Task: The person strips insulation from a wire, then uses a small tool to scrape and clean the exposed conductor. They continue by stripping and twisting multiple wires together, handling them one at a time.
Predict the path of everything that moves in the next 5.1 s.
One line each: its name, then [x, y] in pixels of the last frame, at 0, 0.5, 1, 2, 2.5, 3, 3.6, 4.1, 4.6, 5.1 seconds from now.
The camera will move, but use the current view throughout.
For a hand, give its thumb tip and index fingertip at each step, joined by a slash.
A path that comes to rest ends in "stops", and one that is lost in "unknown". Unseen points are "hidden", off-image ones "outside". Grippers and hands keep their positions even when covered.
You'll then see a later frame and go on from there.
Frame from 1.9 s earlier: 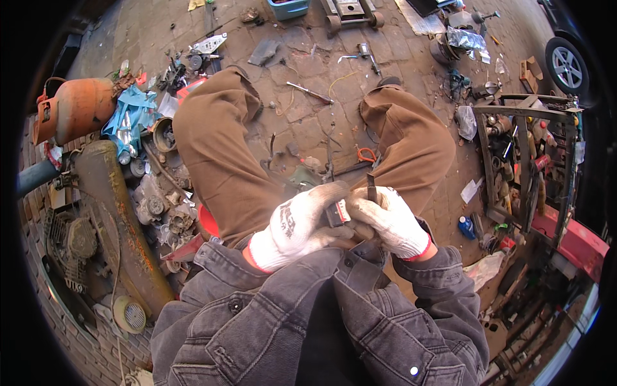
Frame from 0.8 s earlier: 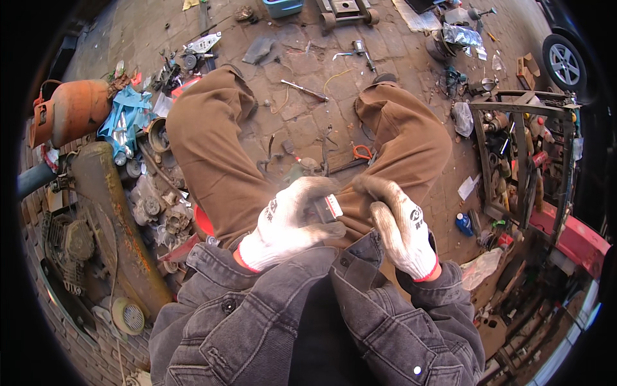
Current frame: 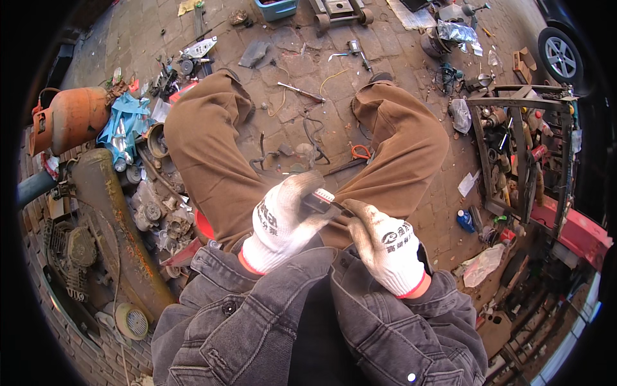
flat dark metal blade: [341, 207] [340, 212] [337, 203] [335, 202] [331, 198] [331, 199] [329, 200] [333, 201] [337, 197] [340, 194]
left hand: [331, 214]/[318, 176] [327, 219]/[315, 182] [330, 216]/[309, 177] [328, 211]/[309, 175] [323, 207]/[307, 175] [327, 209]/[308, 175] [322, 212]/[310, 175] [329, 213]/[319, 186] [325, 216]/[328, 194] [327, 211]/[328, 190]
right hand: [351, 225]/[355, 214] [350, 226]/[341, 205] [352, 223]/[347, 200] [355, 224]/[352, 192] [351, 222]/[347, 195] [351, 219]/[341, 200] [342, 218]/[336, 211] [341, 212]/[343, 196] [338, 218]/[340, 201] [347, 212]/[346, 204]

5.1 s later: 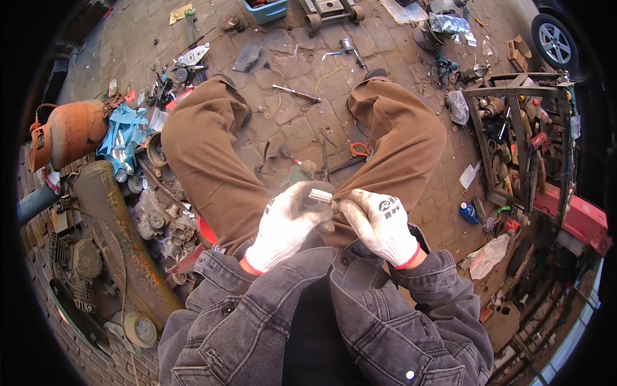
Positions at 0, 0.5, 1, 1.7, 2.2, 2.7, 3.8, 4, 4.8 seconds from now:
black wiring harness with connectors: [319, 198] [325, 196] [329, 205] [324, 196] [309, 185] [309, 189] [307, 189] [305, 187] hidden
flat dark metal blade: [338, 193] [341, 189] [344, 207] [326, 203] [313, 200] [310, 200] [311, 199] [308, 199] hidden
left hand: [325, 211]/[326, 190] [319, 207]/[329, 183] [323, 214]/[329, 180] [320, 204]/[328, 180] [304, 194]/[308, 157] [303, 198]/[310, 163] [305, 193]/[305, 167] [301, 195]/[304, 167] [261, 177]/[281, 179]
right hand: [346, 212]/[345, 203] [345, 204]/[344, 191] [335, 213]/[333, 197] [344, 212]/[339, 193] [322, 217]/[315, 208] [314, 212]/[311, 204] [309, 223]/[309, 207] [308, 217]/[307, 207] [291, 218]/[291, 202]

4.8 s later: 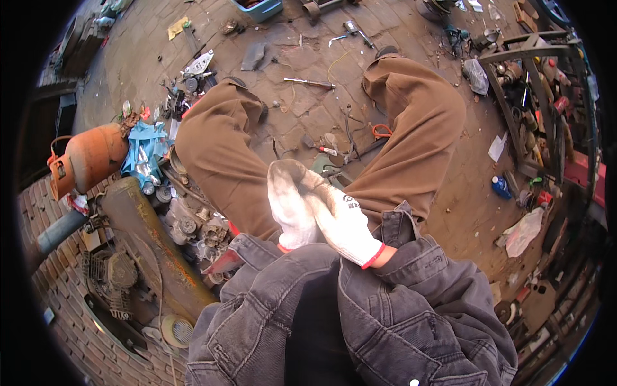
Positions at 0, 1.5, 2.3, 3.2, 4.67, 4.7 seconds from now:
black wiring harness with connectors: hidden [292, 185] hidden [308, 168] hidden hidden
left hand: [274, 171]/[296, 170] [254, 154]/[300, 154] [264, 171]/[298, 175] [316, 181]/[302, 146] [306, 161]/[318, 161] [308, 163]/[322, 163]
right hand: [309, 210]/[310, 193] [320, 200]/[318, 181] [306, 212]/[303, 187] [319, 166]/[325, 148] [331, 186]/[323, 159] [334, 184]/[326, 159]

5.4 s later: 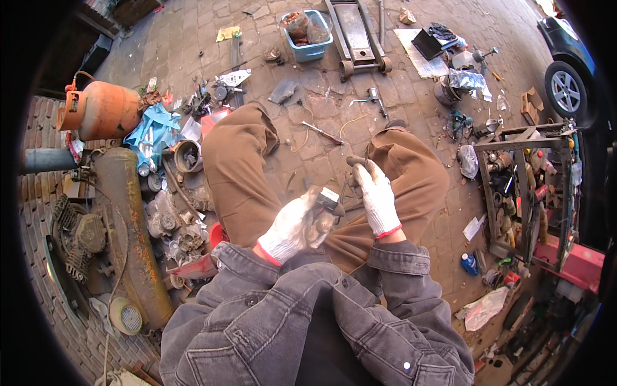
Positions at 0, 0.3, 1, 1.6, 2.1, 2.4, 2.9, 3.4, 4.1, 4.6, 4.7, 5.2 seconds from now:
black wiring harness with connectors: [328, 200] [323, 197] [322, 198] [322, 200] [324, 202] [324, 204] [325, 204] [326, 206] [322, 196] [326, 201] [325, 198] [278, 136]
flat dark metal blade: hidden hidden [347, 193] [332, 205] [332, 207] [334, 204] [337, 200] [343, 200] [336, 193] [336, 189] [339, 176] [346, 136]
left hand: [309, 187]/[333, 199] [307, 188]/[328, 198] [308, 189]/[322, 195] [309, 194]/[326, 198] [313, 199]/[328, 203] [314, 204]/[321, 203] [311, 194]/[325, 201] [313, 199]/[324, 198] [311, 196]/[326, 186] [313, 200]/[321, 194] [311, 196]/[322, 193] [270, 131]/[282, 129]
right hand: [354, 168]/[349, 161] [333, 198]/[326, 189] [343, 220]/[344, 197] [342, 216]/[341, 200] [339, 230]/[342, 203] [340, 228]/[338, 211] [335, 218]/[334, 207] [335, 218]/[331, 207] [343, 223]/[338, 199] [342, 224]/[342, 205] [343, 217]/[343, 202] [335, 150]/[349, 137]

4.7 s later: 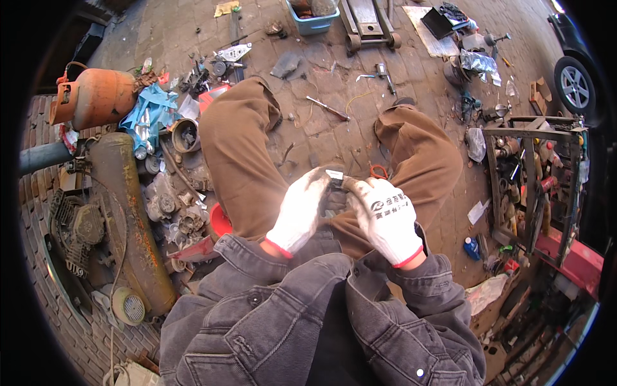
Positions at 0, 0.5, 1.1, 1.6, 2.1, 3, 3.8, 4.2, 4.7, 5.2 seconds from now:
black wiring harness with connectors: [334, 179] [283, 111] [255, 98] [263, 94] [297, 91] [298, 93] [300, 101] [281, 101] [324, 157] [391, 151]
flat dark metal blade: [350, 155] [354, 112] [357, 90] stops
long flathead screwdriver: [328, 108] [328, 108] [326, 116] [354, 102] [330, 115] [321, 118] [329, 111] [395, 117] [356, 134] [441, 129]
left hand: [320, 177]/[330, 173] [274, 106]/[288, 104] [239, 92]/[264, 94] [247, 84]/[273, 87] [277, 75]/[302, 82] [280, 78]/[305, 85] [287, 86]/[303, 95] [248, 79]/[275, 83] [298, 158]/[320, 176] [323, 152]/[338, 158]
right hand: [355, 200]/[355, 184] [343, 126]/[357, 113] [333, 125]/[340, 119] [353, 111]/[359, 106] [352, 154]/[346, 126] [342, 161]/[332, 124] [348, 140]/[342, 115] [374, 139]/[366, 140] [341, 142]/[325, 145] [443, 150]/[435, 139]

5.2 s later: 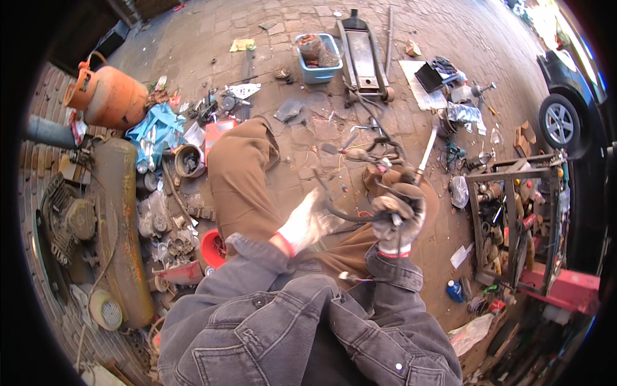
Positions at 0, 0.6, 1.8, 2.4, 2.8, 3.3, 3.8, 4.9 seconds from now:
black wiring harness with connectors: [378, 193] [391, 195] [328, 170] [328, 177] [329, 179] [322, 178] [326, 182] [318, 188]
long flathead screwdriver: [420, 172] [442, 171] [389, 144] [376, 156] [376, 152] [354, 171] [338, 119] [338, 119]
left hand: [318, 192]/[330, 198] [352, 168]/[354, 158] [328, 180]/[313, 141] [325, 182]/[317, 148] [325, 185]/[317, 149] [318, 195]/[310, 153] [318, 206]/[317, 167] [307, 193]/[315, 186]
right hand: [422, 191]/[416, 181] [452, 215]/[443, 190] [371, 192]/[366, 185] [348, 212]/[348, 206] [357, 201]/[351, 203] [352, 191]/[354, 183] [354, 161]/[356, 151] [323, 210]/[334, 195]

